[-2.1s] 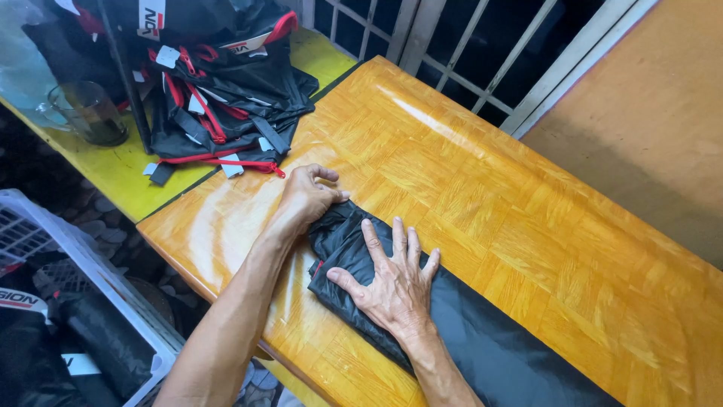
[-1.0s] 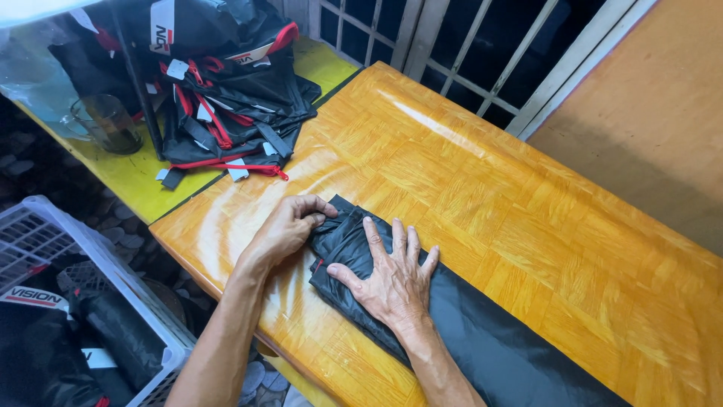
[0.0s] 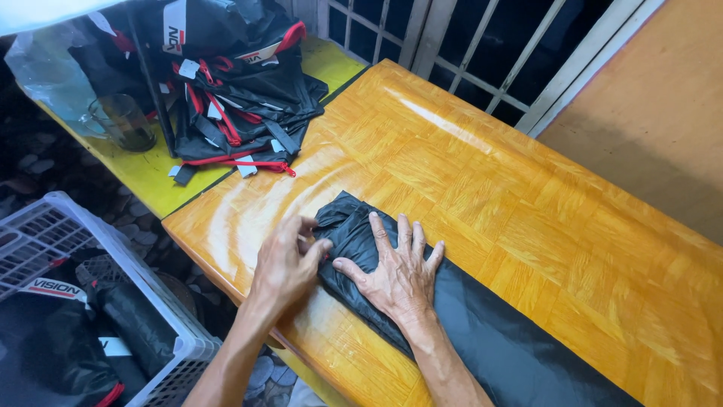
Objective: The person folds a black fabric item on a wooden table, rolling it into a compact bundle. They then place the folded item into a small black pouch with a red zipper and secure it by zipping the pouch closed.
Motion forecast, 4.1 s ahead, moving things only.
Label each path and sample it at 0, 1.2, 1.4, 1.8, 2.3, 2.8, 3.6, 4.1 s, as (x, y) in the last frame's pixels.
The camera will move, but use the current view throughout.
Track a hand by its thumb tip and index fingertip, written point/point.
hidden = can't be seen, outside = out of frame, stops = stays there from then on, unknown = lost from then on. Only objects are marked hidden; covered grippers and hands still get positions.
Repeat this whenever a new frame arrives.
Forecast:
black folded fabric: (491, 337) (491, 339) (491, 339) (494, 339) (491, 338) (492, 336) (535, 379) (563, 405)
left hand: (329, 243)/(318, 222) (319, 265)/(320, 241) (317, 264)/(326, 241) (296, 248)/(311, 239) (334, 276)/(333, 268) (376, 235)/(388, 220) (403, 253)/(410, 222) (419, 336)/(427, 243)
right hand: (339, 262)/(372, 217) (337, 261)/(372, 215) (338, 261)/(372, 215) (337, 261)/(372, 215) (336, 262)/(373, 215) (345, 274)/(392, 216) (357, 294)/(403, 230) (412, 365)/(476, 286)

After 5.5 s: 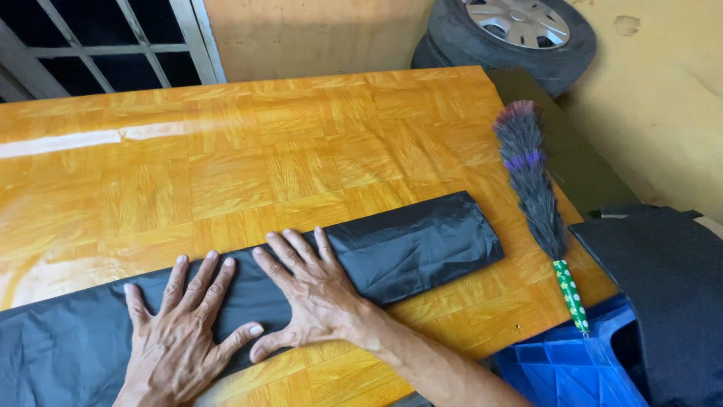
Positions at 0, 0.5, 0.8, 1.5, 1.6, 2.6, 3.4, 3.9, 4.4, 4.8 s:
black folded fabric: (192, 319) (228, 300) (221, 312) (245, 306) (243, 305) (303, 326) (239, 317) (270, 293) (282, 293) (283, 286)
left hand: (258, 329)/(233, 260) (266, 335)/(237, 257) (266, 360)/(251, 279) (200, 379)/(225, 332) (196, 372)/(221, 330) outside/(20, 358) (297, 314)/(285, 260) (293, 315)/(281, 251) (309, 299)/(281, 251) (406, 279)/(399, 225)
right hand: (256, 361)/(258, 249) (350, 291)/(360, 210) (399, 262)/(412, 198) (344, 322)/(333, 303) (324, 318)/(316, 309) (521, 250)/(494, 222) (402, 220)/(390, 208) (353, 270)/(360, 220) (413, 234)/(442, 195) (465, 201)/(468, 182)

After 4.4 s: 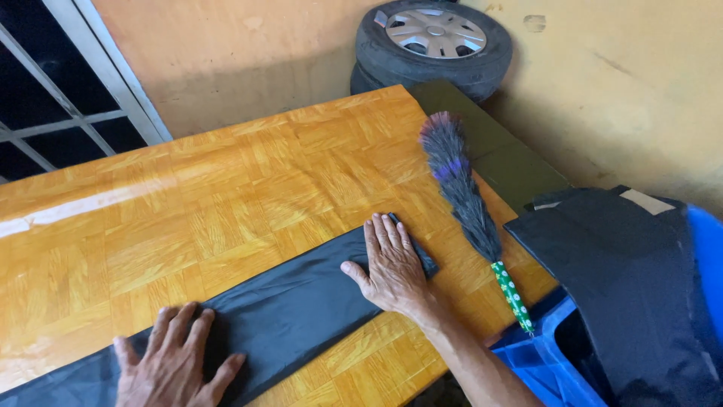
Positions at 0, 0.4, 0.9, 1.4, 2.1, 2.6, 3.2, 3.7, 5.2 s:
black folded fabric: (209, 356) (206, 349) (208, 346) (205, 346) (176, 371) (169, 384) (144, 400) (136, 398) (174, 379)
left hand: (244, 355)/(211, 309) (337, 316)/(321, 263) (338, 316)/(319, 263) (334, 317)/(314, 261) (339, 319)/(319, 264) (244, 344)/(211, 300) (152, 393)/(92, 353) (150, 391)/(103, 345) outside
right hand: (344, 267)/(369, 222) (393, 224)/(395, 203) (391, 211)/(392, 207) (294, 307)/(295, 261) (341, 265)/(343, 228) (314, 292)/(315, 250) (233, 340)/(241, 293) (236, 328)/(239, 279) outside/(102, 357)

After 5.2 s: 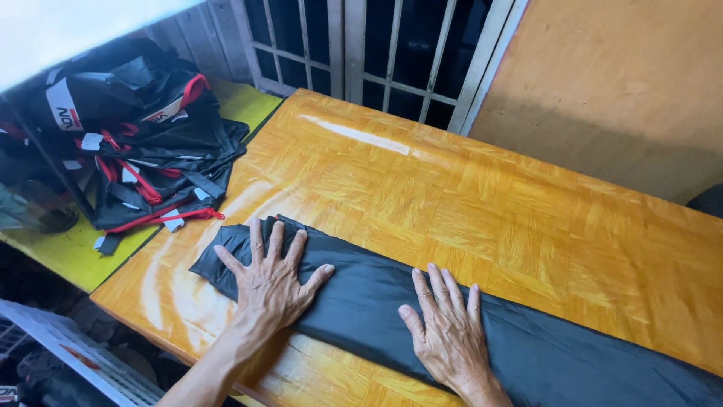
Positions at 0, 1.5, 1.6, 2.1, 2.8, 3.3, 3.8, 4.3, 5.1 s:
black folded fabric: (446, 330) (386, 310) (386, 308) (393, 307) (384, 298) stops
left hand: (331, 265)/(304, 232) (298, 232)/(278, 206) (296, 232)/(279, 203) (196, 233)/(201, 227) (213, 215)/(221, 214) (224, 220)/(236, 215) (227, 223)/(232, 215) (214, 231)/(224, 225) (223, 211)/(209, 232)
right hand: (403, 312)/(415, 272) (296, 313)/(318, 246) stops

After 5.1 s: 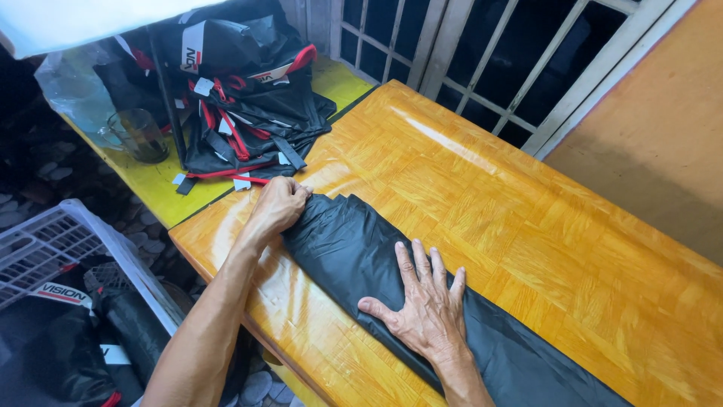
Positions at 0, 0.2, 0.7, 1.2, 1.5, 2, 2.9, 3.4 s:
black folded fabric: (452, 317) (451, 316) (449, 318) (450, 320) (451, 327) (483, 358) (501, 367) (506, 401)
left hand: (308, 187)/(293, 204) (296, 192)/(286, 207) (268, 221)/(276, 208) (375, 270)/(380, 223) (382, 252)/(380, 218) (404, 267)/(421, 241) (400, 260)/(401, 237) (366, 328)/(350, 329)
right hand: (361, 302)/(399, 245) (361, 303)/(400, 246) (362, 305)/(400, 247) (361, 302)/(399, 243) (361, 301)/(401, 244) (441, 320)/(468, 278) outside outside

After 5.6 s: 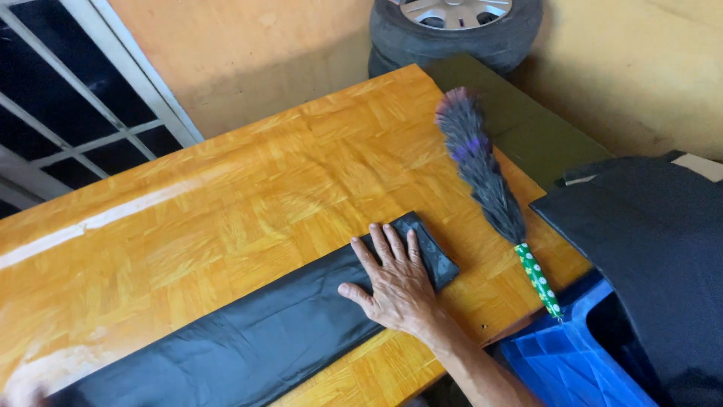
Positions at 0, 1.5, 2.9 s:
black folded fabric: (220, 356) (140, 403) outside
left hand: outside/(117, 354) (283, 286)/(284, 249) (245, 333)/(252, 301)
right hand: (340, 288)/(355, 239) (382, 337)/(337, 286) (255, 333)/(256, 288)

